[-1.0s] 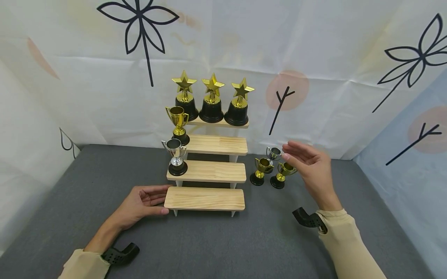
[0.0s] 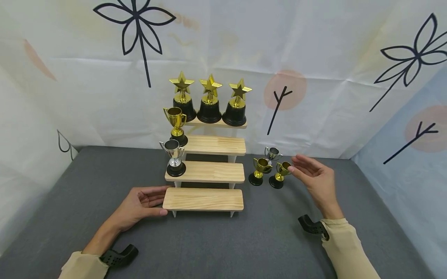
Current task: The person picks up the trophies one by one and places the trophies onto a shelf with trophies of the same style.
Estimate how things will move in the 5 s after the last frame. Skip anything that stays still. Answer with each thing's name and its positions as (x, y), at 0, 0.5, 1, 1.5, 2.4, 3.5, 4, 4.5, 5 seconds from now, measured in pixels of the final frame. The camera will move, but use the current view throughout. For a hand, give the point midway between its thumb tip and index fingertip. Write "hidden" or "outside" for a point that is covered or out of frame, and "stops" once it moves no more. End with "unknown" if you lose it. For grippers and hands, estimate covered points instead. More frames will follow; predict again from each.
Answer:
small gold cup trophy: (280, 175) (280, 175) (280, 175) (280, 175) (283, 171) (275, 174) stops
right hand: (293, 163) (287, 167) (285, 169) (284, 169) (287, 165) (279, 169) (277, 173) (277, 174) (278, 170)

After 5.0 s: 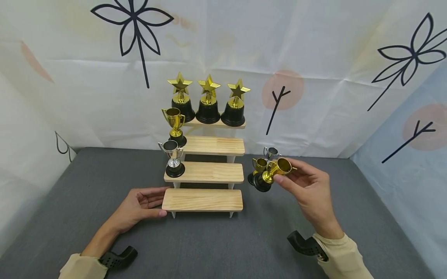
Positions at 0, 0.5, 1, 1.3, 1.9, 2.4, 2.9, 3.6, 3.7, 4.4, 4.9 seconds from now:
small gold cup trophy: (272, 175) (265, 167) (250, 159) (244, 153) (230, 147) (219, 141) (213, 134) (210, 132) stops
right hand: (277, 170) (272, 162) (256, 153) (250, 147) (234, 139) (221, 134) (213, 126) (208, 123) (208, 123) unknown

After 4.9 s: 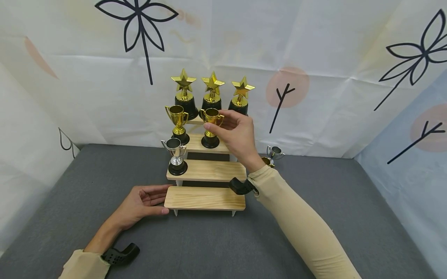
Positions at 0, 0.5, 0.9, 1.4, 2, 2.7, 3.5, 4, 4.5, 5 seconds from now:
right hand: (209, 119) (209, 120) (212, 120) (225, 125) (246, 139) (260, 152) (268, 152) (263, 157) (261, 161) (260, 162)

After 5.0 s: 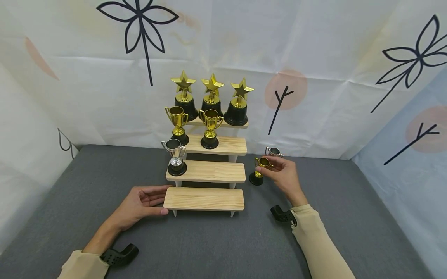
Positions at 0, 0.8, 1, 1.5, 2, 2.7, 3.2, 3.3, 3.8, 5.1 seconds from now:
small gold cup trophy: (259, 171) (260, 170) (261, 167) (267, 160) (273, 156) (278, 153) (278, 151) (276, 150) (264, 140) (243, 134)
right hand: (259, 163) (259, 163) (261, 160) (268, 154) (277, 150) (284, 147) (283, 145) (282, 144) (266, 133) (242, 125)

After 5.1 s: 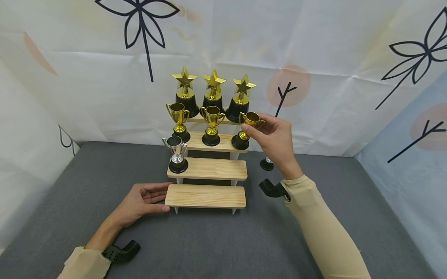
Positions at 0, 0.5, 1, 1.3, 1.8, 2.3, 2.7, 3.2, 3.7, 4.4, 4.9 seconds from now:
right hand: (244, 122) (239, 122) (237, 120) (236, 120) (236, 122) (245, 124) (253, 132) (261, 140) (269, 141) (282, 142) (277, 149)

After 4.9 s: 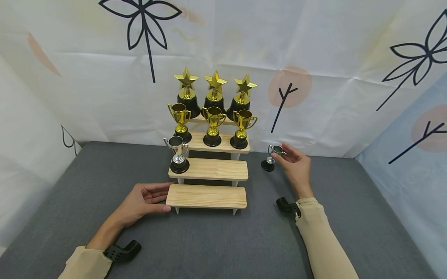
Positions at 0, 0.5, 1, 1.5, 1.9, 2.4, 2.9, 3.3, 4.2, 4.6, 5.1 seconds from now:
small silver cup trophy: (271, 158) (271, 158) (271, 157) (275, 152) (276, 151) (274, 152) (263, 157) (251, 163) (233, 164) (222, 158) (215, 156)
right hand: (278, 149) (275, 151) (276, 150) (279, 144) (282, 141) (280, 142) (268, 149) (256, 156) (235, 155) (222, 150) (215, 147)

